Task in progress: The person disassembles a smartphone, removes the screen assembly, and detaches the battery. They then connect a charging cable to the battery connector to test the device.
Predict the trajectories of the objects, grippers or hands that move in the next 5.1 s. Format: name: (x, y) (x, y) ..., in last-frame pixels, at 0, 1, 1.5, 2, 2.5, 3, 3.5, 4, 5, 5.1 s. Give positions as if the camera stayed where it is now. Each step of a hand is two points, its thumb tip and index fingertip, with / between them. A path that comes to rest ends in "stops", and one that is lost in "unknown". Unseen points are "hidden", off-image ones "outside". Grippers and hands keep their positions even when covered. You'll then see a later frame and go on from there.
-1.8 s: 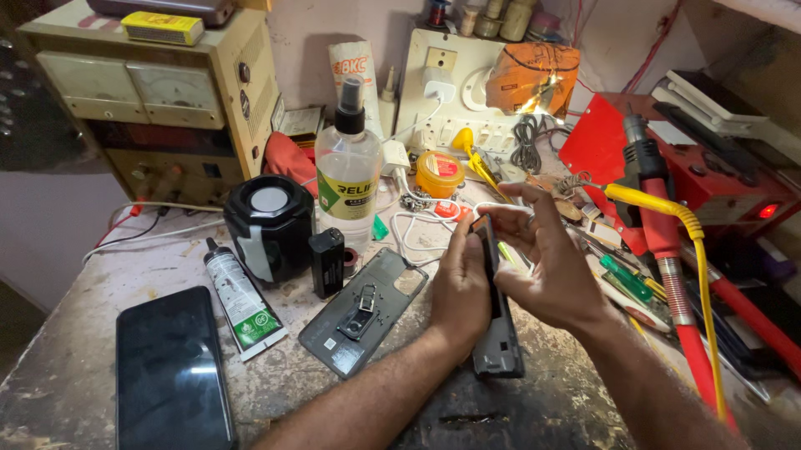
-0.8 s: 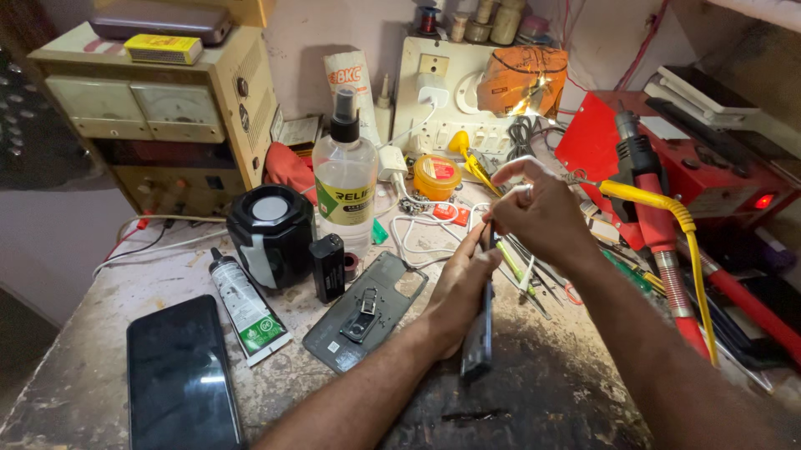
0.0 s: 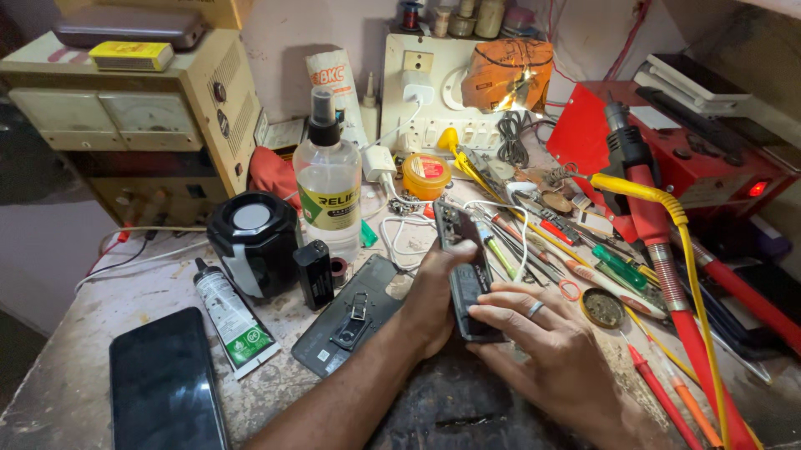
smartphone body with screen and battery: (466, 271) (509, 291) (521, 281) (525, 282) (515, 287) (516, 289) (517, 296) (523, 279) (514, 295) (513, 299)
black plastic phone midframe: (463, 271) (512, 291) (518, 281) (521, 284) (512, 290) (512, 291) (514, 298) (521, 281) (511, 298) (510, 301)
left hand: (466, 243)/(484, 247) (503, 253)/(507, 229) (492, 231)/(487, 193) (481, 239)/(487, 212) (471, 239)/(475, 213) (474, 236)/(479, 211) (464, 234)/(477, 225) (472, 269)/(487, 219) (461, 265)/(481, 240) (460, 262)/(479, 245)
right hand: (478, 353)/(478, 311) (539, 283)/(524, 243) (511, 309)/(524, 228) (514, 311)/(518, 241) (499, 307)/(510, 244) (496, 308)/(512, 247) (491, 323)/(515, 250) (516, 330)/(517, 245) (518, 350)/(507, 266) (515, 349)/(505, 267)

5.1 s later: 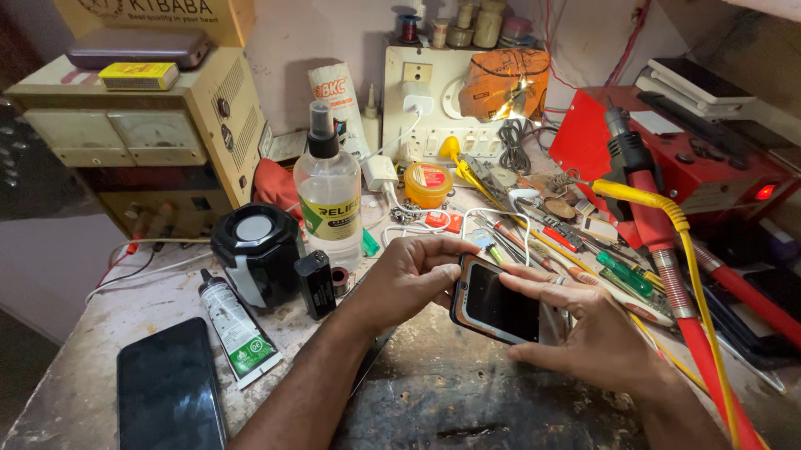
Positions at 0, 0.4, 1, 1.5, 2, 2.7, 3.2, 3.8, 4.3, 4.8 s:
smartphone body with screen and battery: (511, 306) (506, 308) (517, 288) (510, 302) (512, 300) (508, 290) (509, 287) (504, 283) stops
black plastic phone midframe: (508, 309) (504, 310) (513, 290) (509, 302) (512, 300) (508, 290) (511, 287) (515, 284) stops
left hand: (456, 270)/(476, 253) (453, 259)/(471, 257) (487, 267)/(486, 211) (501, 268)/(485, 210) (494, 253)/(470, 215) (467, 250)/(530, 266) (518, 282)/(491, 237) (531, 330)/(474, 238) (547, 338)/(488, 239) (550, 344)/(475, 238)
right hand: (514, 358)/(502, 274) (515, 360)/(499, 281) (518, 325)/(513, 259) (516, 311)/(503, 270) (531, 289)/(499, 295) (542, 272)/(531, 258) (543, 273)/(534, 243) (532, 295)/(519, 256) (530, 289)/(518, 249) (525, 278)/(514, 246)

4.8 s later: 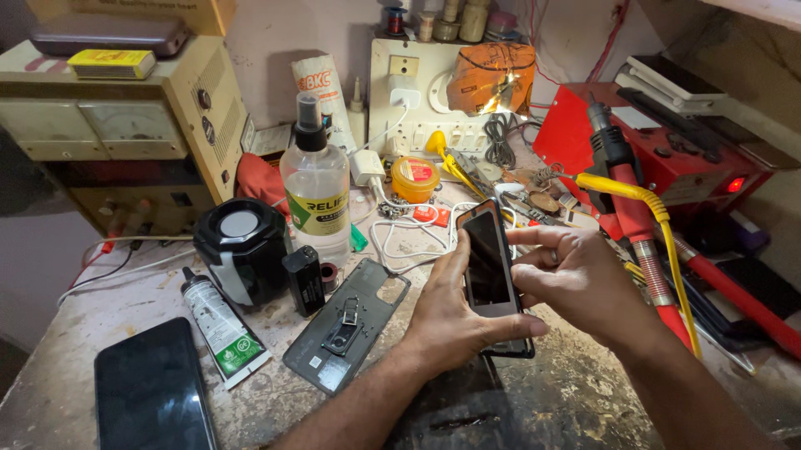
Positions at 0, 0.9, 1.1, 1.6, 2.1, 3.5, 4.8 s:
left hand: (537, 336)/(461, 233) (538, 323)/(452, 214) (526, 307)/(460, 219) (530, 318)/(457, 227) (535, 326)/(453, 227) (521, 318)/(472, 212) (512, 303)/(464, 208)
right hand: (511, 272)/(500, 240) (516, 272)/(500, 233) (516, 273)/(504, 233) (510, 223)/(500, 187) (527, 206)/(513, 197) (520, 190)/(502, 185) (488, 231)/(487, 163)

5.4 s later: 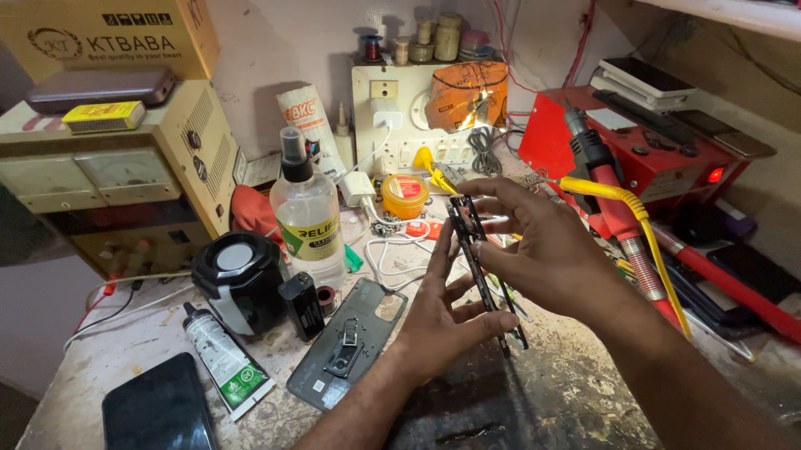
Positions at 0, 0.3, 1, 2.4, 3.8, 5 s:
smartphone body with screen and battery: (478, 275) (478, 275) (473, 279) (470, 312) (456, 309) (456, 309)
black plastic phone midframe: (494, 273) (497, 270) (504, 259) (524, 323) (475, 240) (520, 231)
left hand: (510, 323)/(449, 222) (512, 326)/(448, 221) (506, 320)/(447, 220) (454, 303)/(416, 258) (428, 247)/(429, 244) (461, 258)/(456, 261)
right hand: (478, 251)/(463, 191) (479, 252)/(468, 192) (493, 220)/(481, 180) (543, 278)/(536, 244) (488, 240)/(491, 228) (483, 256)/(499, 210)

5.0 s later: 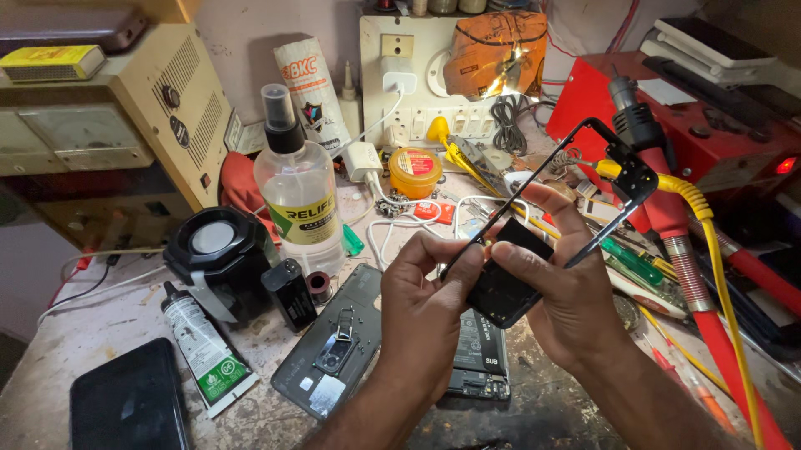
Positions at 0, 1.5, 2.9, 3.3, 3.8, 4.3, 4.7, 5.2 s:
black plastic phone midframe: (551, 225) (543, 232) (546, 305) (545, 311) (519, 282) (538, 283) (539, 281) (537, 287)
left hand: (476, 254)/(470, 256) (482, 255)/(472, 253) (471, 249)/(465, 219) (476, 259)/(474, 224) (475, 258)/(456, 212) (494, 277)/(471, 221) (491, 272)/(467, 220) (488, 271)/(466, 223)
right hand: (502, 252)/(525, 195) (520, 243)/(526, 194) (512, 257)/(520, 264) (510, 261)/(521, 268) (557, 218)/(566, 164) (534, 257)/(530, 220) (536, 256)/(533, 226) (536, 244)/(528, 226)

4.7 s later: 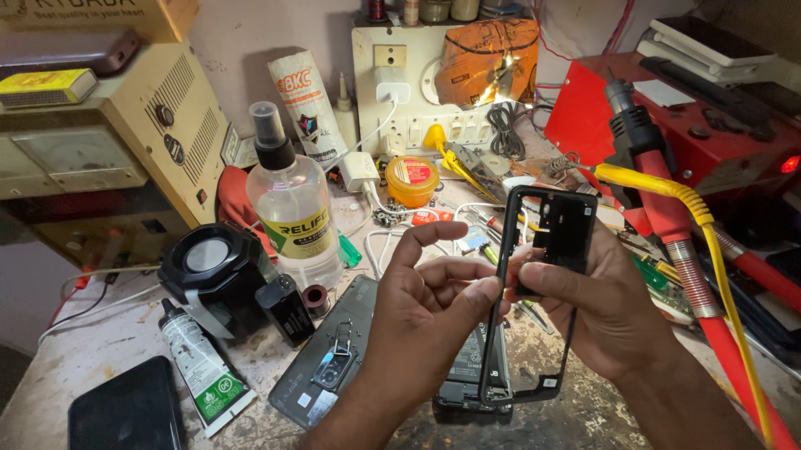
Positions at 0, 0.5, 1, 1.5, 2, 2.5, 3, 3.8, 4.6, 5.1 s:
black plastic phone midframe: (537, 294) (535, 300) (529, 306) (528, 303) (527, 293) (527, 294) (520, 304) (515, 305) (528, 186) (522, 183)
left hand: (487, 287)/(462, 232) (484, 285)/(460, 236) (481, 287)/(455, 228) (482, 290)/(455, 237) (487, 293)/(456, 236) (484, 292)/(460, 235) (482, 296)/(454, 238) (478, 287)/(448, 240) (497, 174)/(499, 161) (494, 171)/(495, 161)
right hand: (532, 268)/(529, 237) (533, 256)/(525, 236) (524, 260)/(528, 220) (524, 262)/(526, 198) (519, 290)/(536, 187) (516, 272)/(535, 189) (506, 286)/(524, 198) (502, 279)/(520, 202) (519, 160)/(542, 130) (516, 166)/(523, 143)

